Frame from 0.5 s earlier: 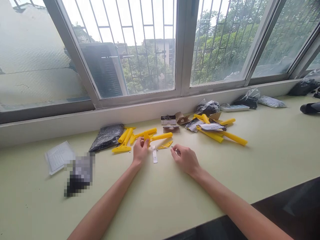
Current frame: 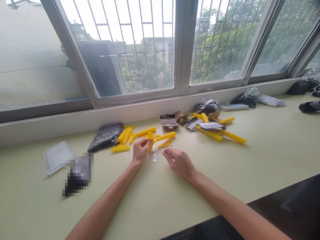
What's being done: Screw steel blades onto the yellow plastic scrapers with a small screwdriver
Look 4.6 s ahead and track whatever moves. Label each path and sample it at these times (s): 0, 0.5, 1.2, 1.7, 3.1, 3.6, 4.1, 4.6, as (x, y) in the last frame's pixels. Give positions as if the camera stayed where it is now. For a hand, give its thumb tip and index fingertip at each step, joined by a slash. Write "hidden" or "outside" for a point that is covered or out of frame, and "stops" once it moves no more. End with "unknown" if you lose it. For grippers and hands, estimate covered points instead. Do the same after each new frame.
printed cardboard packaging card: (210, 125) (210, 125) (210, 125) (210, 125) (210, 125) (210, 125) (207, 125) (214, 116)
left hand: (153, 139)/(153, 142) (152, 140)/(153, 143) (153, 141)/(155, 142) (154, 141)/(156, 145) (152, 146)/(154, 145) (162, 149)/(161, 141) (158, 148)/(160, 140) (164, 152)/(166, 152)
right hand: (165, 153)/(164, 155) (162, 153)/(160, 155) (162, 155)/(162, 158) (164, 159)/(161, 161) (214, 131)/(212, 130) (222, 124)/(220, 129) (208, 130)/(212, 120) (216, 122)/(215, 121)

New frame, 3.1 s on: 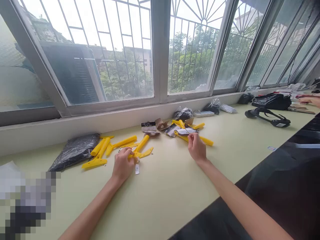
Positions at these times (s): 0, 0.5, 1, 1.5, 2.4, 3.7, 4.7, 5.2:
yellow plastic scraper: hidden hidden hidden (192, 131) (150, 158) (163, 158) (174, 140) (151, 184)
printed cardboard packaging card: (186, 131) (186, 131) (184, 132) (188, 124) hidden (157, 158) (153, 133) (153, 133)
left hand: (132, 157)/(135, 156) (143, 159)/(142, 151) (138, 159)/(140, 150) (144, 163)/(147, 162) (142, 160)/(145, 161) (154, 162)/(155, 158) (153, 126)/(140, 120) (162, 164)/(163, 163)
right hand: (189, 137)/(188, 136) (195, 130)/(194, 135) (184, 136)/(188, 127) (191, 128)/(190, 128) unknown

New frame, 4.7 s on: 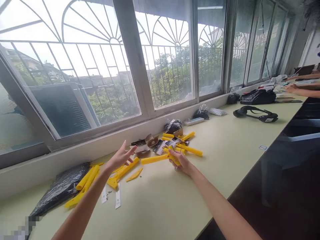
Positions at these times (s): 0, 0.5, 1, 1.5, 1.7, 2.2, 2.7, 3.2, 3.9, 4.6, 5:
yellow plastic scraper: (160, 158) (133, 215) (121, 232) (117, 224) (116, 228) (115, 233) (115, 231) (114, 230) (115, 230) stops
small screwdriver: hidden (151, 173) (151, 169) (139, 163) (137, 163) (136, 183) (133, 189) (133, 189) (132, 188) (131, 187) (130, 186)
left hand: (135, 147)/(126, 141) (142, 190)/(147, 186) (133, 202)/(131, 197) (116, 190)/(125, 182) (121, 192)/(122, 181) (127, 195)/(126, 187) (124, 196)/(124, 188) (125, 195)/(124, 188) (123, 195)/(122, 188) stops
right hand: (169, 148)/(170, 155) (143, 183)/(144, 189) (146, 177)/(147, 171) (139, 161)/(137, 159) (138, 167)/(136, 165) (137, 168)/(140, 179) (133, 176)/(138, 186) (133, 175)/(137, 186) (132, 180)/(141, 186) (132, 179)/(138, 183) (131, 182)/(133, 183)

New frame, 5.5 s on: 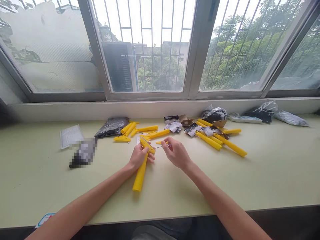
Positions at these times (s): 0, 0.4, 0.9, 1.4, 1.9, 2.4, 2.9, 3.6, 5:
right hand: (164, 143)/(165, 147) (163, 144)/(166, 145) (165, 143)/(163, 141) (162, 145)/(162, 143) (166, 144)/(163, 138) (165, 143)/(167, 146) (166, 145)/(164, 143) (167, 140)/(165, 145) (165, 141)/(170, 152)

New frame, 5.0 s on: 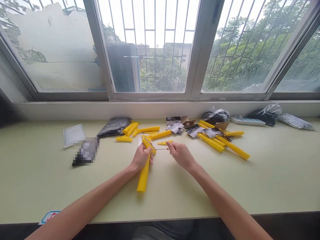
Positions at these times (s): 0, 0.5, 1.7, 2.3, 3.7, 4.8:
right hand: (167, 142)/(172, 153) (167, 142)/(170, 151) (167, 143)/(165, 142) (168, 140)/(164, 139) (169, 139)/(173, 149) (166, 143)/(169, 147)

